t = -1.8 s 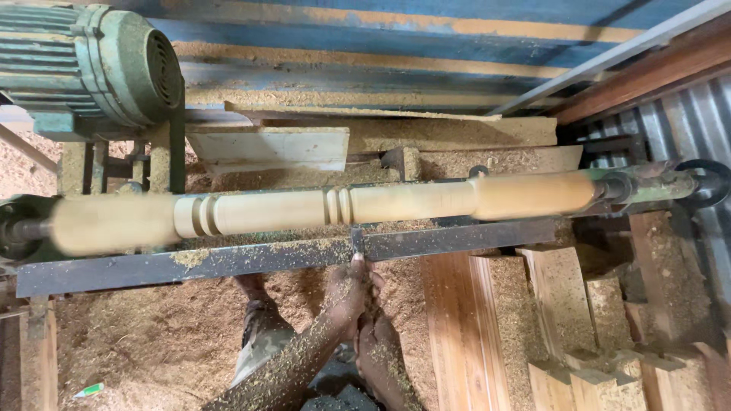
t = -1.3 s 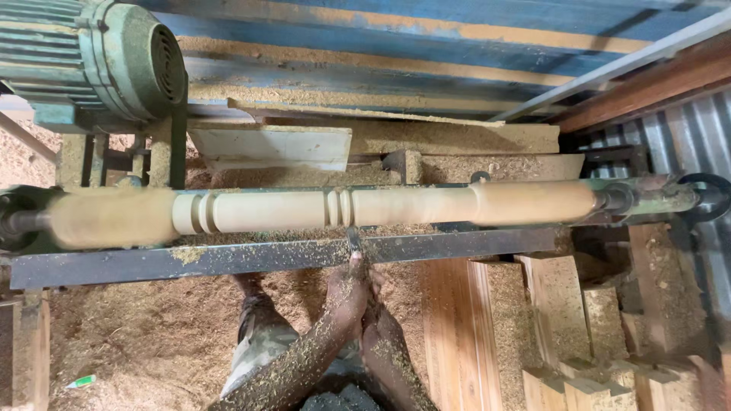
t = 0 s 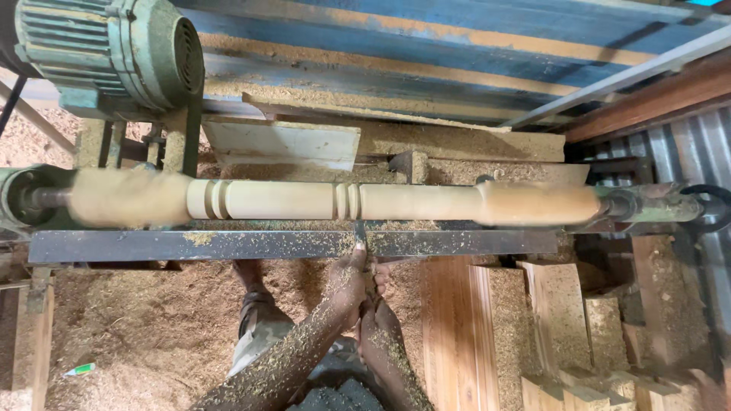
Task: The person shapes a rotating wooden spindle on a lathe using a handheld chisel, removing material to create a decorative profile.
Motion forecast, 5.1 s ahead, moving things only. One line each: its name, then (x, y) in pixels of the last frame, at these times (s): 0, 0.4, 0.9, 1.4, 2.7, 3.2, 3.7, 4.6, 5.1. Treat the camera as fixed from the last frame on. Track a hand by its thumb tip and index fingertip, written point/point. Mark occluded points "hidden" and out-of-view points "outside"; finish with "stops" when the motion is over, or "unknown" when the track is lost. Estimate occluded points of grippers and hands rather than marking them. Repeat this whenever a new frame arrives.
narrow dark metal chisel: (364, 274) (362, 276) (319, 310) (449, 296) (489, 287) (498, 287) (482, 284) (494, 278) (480, 279)
left hand: (360, 247)/(374, 262) (360, 250)/(377, 266) (320, 347)/(329, 334) (437, 282)/(436, 285) (499, 259)/(504, 275) (499, 253)/(509, 278) (496, 255)/(500, 272) (491, 255)/(488, 264) (477, 253)/(493, 281)
right hand: (369, 310)/(358, 313) (366, 311)/(359, 314) (335, 350)/(346, 323) (452, 328)/(445, 340) (483, 317)/(477, 316) (496, 313)/(491, 308) (475, 320)/(458, 327) (497, 306)/(491, 304) (478, 319)/(473, 316)

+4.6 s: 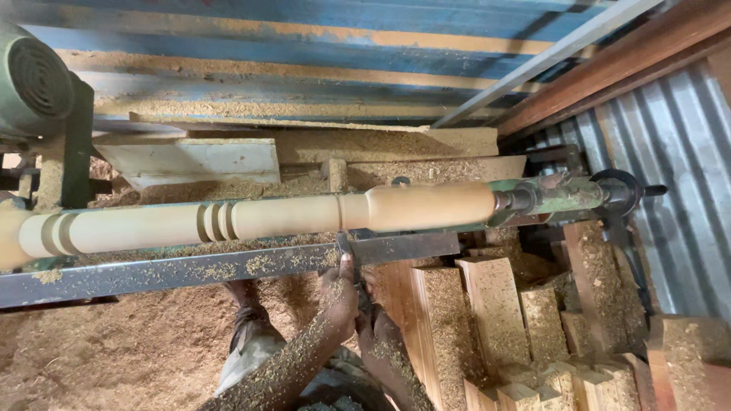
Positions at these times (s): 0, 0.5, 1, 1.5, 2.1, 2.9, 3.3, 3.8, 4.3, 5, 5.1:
narrow dark metal chisel: (359, 285) (352, 287) (355, 288) (357, 288) (350, 287) (360, 292) (373, 299) (372, 298) (374, 298) (366, 296) (367, 298)
left hand: (347, 262)/(353, 271) (343, 261)/(363, 288) (349, 261)/(362, 285) (349, 259)/(361, 274) (330, 259)/(353, 269) (351, 262)/(364, 280) (366, 268)/(380, 283) (367, 266)/(381, 286) (369, 267)/(382, 285) (362, 267)/(378, 294) (365, 271)/(380, 286)
right hand: (361, 315)/(361, 313) (351, 329)/(351, 327) (355, 321)/(352, 325) (362, 317)/(371, 306) (353, 324)/(353, 311) (361, 325)/(362, 319) (370, 323)/(374, 319) (371, 330)/(376, 320) (377, 326)/(377, 318) (364, 335)/(364, 325) (364, 336)/(364, 326)

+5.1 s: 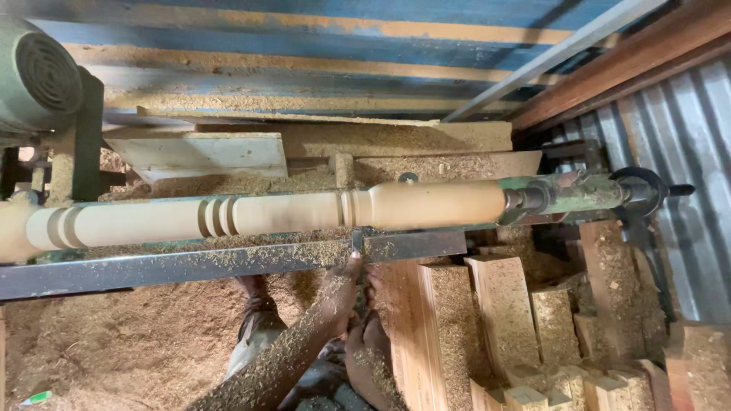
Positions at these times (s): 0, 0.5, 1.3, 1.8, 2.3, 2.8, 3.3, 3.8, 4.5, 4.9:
narrow dark metal chisel: (360, 285) (371, 288) (367, 286) (362, 278) (364, 280) (365, 281) (363, 279) (363, 280) (355, 313) (232, 406)
left hand: (358, 258)/(373, 274) (361, 256)/(374, 272) (356, 255)/(372, 273) (352, 253)/(368, 271) (358, 255)/(373, 275) (353, 252)/(369, 273) (358, 250)/(371, 264) (351, 252)/(366, 273) (312, 335)/(318, 340) outside
right hand: (357, 323)/(358, 313) (375, 317)/(378, 308) (373, 324)/(381, 315) (378, 314)/(392, 307) (363, 316)/(373, 311) (373, 326)/(376, 319) (368, 325)/(383, 311) (363, 313)/(379, 306) (333, 350)/(364, 330) outside/(251, 404)

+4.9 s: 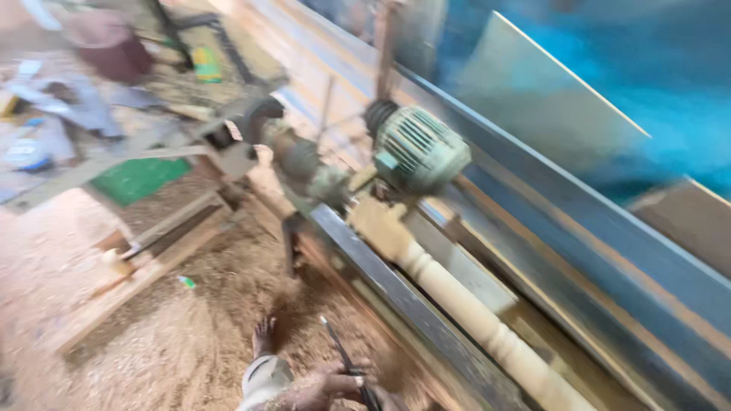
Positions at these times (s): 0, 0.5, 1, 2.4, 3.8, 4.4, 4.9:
narrow dark metal chisel: (349, 368) (268, 294) (189, 224) hidden hidden hidden hidden
wide flat chisel with wooden handle: hidden (305, 227) (265, 252) (161, 300) (139, 255) stops
left hand: (357, 379)/(366, 379) (228, 340)/(238, 326) (174, 390)/(189, 381) (97, 261)/(115, 267) (112, 228)/(128, 240) (105, 224)/(121, 238) (112, 226)/(126, 237)
right hand: (358, 395)/(365, 368) (262, 342)/(280, 332) (259, 265)/(276, 250) (144, 319)/(176, 291) (125, 270)/(158, 254) (137, 270)/(168, 257) (136, 266)/(161, 242)

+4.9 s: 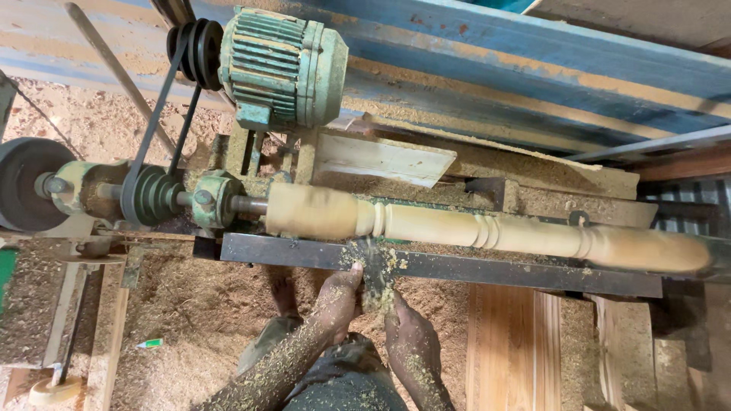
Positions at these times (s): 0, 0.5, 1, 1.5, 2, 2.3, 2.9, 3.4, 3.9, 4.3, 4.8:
wide flat chisel with wooden handle: (385, 297) (393, 293) (401, 293) (396, 298) (389, 303) (393, 303) (410, 296) (390, 327) (375, 315) (376, 315) (385, 316)
left hand: (357, 267)/(371, 280) (363, 264)/(372, 282) (371, 266)/(377, 284) (371, 266)/(385, 285) (368, 268)/(379, 283) (368, 277)/(373, 285) (379, 275)/(385, 291) (373, 284)/(379, 295) (383, 276)/(382, 289) (380, 280)/(378, 292) (388, 276)/(402, 289)
right hand: (392, 314)/(401, 287) (404, 306)/(408, 288) (411, 317)/(412, 292) (397, 314)/(404, 304) (376, 336)/(400, 303) (395, 323)/(409, 305) (417, 317)/(422, 293) (386, 335)/(391, 325) (368, 322)/(373, 314) (366, 335)/(359, 321) (370, 337)/(377, 325)

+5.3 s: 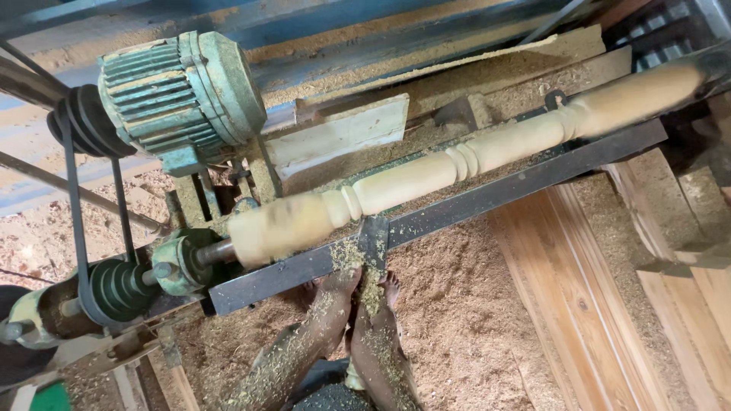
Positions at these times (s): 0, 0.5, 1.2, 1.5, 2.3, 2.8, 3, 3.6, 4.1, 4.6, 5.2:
wide flat chisel with wooden handle: (369, 295) (365, 295) (379, 291) (383, 289) (368, 301) (355, 301) (354, 298) (375, 293) (366, 294) (352, 300) (340, 299)
left hand: (357, 271)/(369, 284) (365, 296)/(353, 263) (373, 297)/(371, 264) (382, 294)/(372, 261) (365, 311)/(354, 280) (346, 306)/(337, 277) (342, 308)/(338, 279) (359, 308)/(350, 279) (354, 307)/(342, 279) (348, 311)/(335, 277) (337, 316)/(325, 280)
right hand: (360, 309)/(361, 299) (368, 309)/(370, 303) (376, 296)/(375, 298) (385, 302)/(380, 307) (372, 324)/(362, 329) (360, 320)/(352, 323) (363, 319)/(353, 326) (390, 313)/(378, 344) (371, 312)/(357, 331) (353, 315)/(345, 319) (345, 321)/(338, 323)

